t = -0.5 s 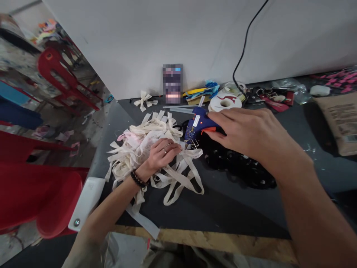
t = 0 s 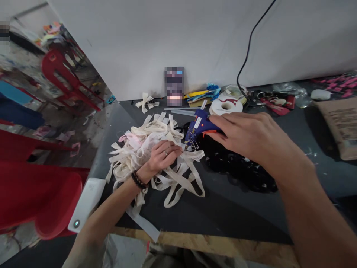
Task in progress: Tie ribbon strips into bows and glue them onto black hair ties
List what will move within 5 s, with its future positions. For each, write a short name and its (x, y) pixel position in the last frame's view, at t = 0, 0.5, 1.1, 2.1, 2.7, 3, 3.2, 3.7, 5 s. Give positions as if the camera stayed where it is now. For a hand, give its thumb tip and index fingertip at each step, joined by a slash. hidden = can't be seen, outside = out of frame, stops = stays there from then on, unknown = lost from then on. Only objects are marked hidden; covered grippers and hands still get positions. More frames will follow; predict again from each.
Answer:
cream ribbon bow: (187, 155) (188, 155) (189, 154) (188, 151) (189, 152) (187, 150) (182, 146) (179, 142) (185, 150)
blue hot glue gun: (202, 124) (202, 125) (205, 121) (233, 106) (229, 114) (225, 117) stops
left hand: (179, 148)/(181, 154) (179, 149)/(180, 154) (179, 149)/(180, 155) (179, 148)/(181, 154) (178, 148)/(183, 154) (177, 147)/(182, 152) (174, 142)/(176, 145) (168, 138)/(172, 142) (175, 147)/(177, 152)
right hand: (209, 127)/(207, 125) (207, 128)/(205, 124) (211, 122)/(208, 119) (229, 114)/(231, 108) (235, 113)/(225, 110) (229, 113)/(222, 105) (207, 124)/(199, 118) (226, 133)/(221, 137) (203, 135)/(206, 137)

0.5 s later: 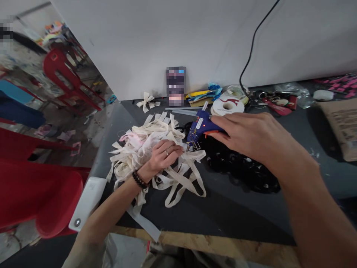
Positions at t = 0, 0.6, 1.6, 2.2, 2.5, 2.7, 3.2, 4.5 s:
cream ribbon bow: (189, 155) (190, 153) (189, 151) (190, 151) (188, 150) (183, 146) (180, 142) (186, 150)
blue hot glue gun: (204, 124) (206, 121) (234, 106) (230, 114) (227, 117) stops
left hand: (180, 148)/(181, 154) (180, 149)/(181, 154) (180, 148)/(182, 154) (179, 148)/(184, 154) (178, 147)/(183, 152) (175, 142)/(177, 145) (169, 138)/(173, 142) (176, 147)/(178, 152)
right hand: (208, 128)/(206, 124) (212, 122)/(209, 119) (230, 114)/(232, 108) (236, 112)/(226, 110) (231, 113)/(223, 105) (208, 123)/(200, 118) (228, 133)/(222, 137) (204, 135)/(207, 136)

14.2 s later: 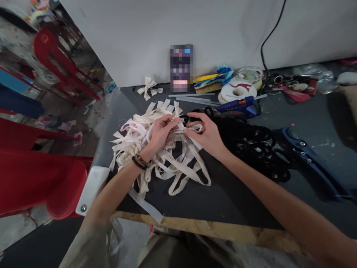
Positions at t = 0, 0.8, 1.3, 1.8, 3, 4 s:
cream ribbon bow: (185, 129) (186, 126) (185, 122) (186, 124) stops
left hand: (181, 116)/(176, 123) (185, 124)/(181, 122) (181, 118)/(177, 118) (185, 123)/(180, 117) (185, 124)/(178, 126) (180, 119)/(177, 115)
right hand: (180, 129)/(184, 117) (182, 126)/(192, 108) (189, 121)/(196, 110) (186, 122)/(195, 110) (181, 122)/(186, 129) (183, 122)/(189, 126)

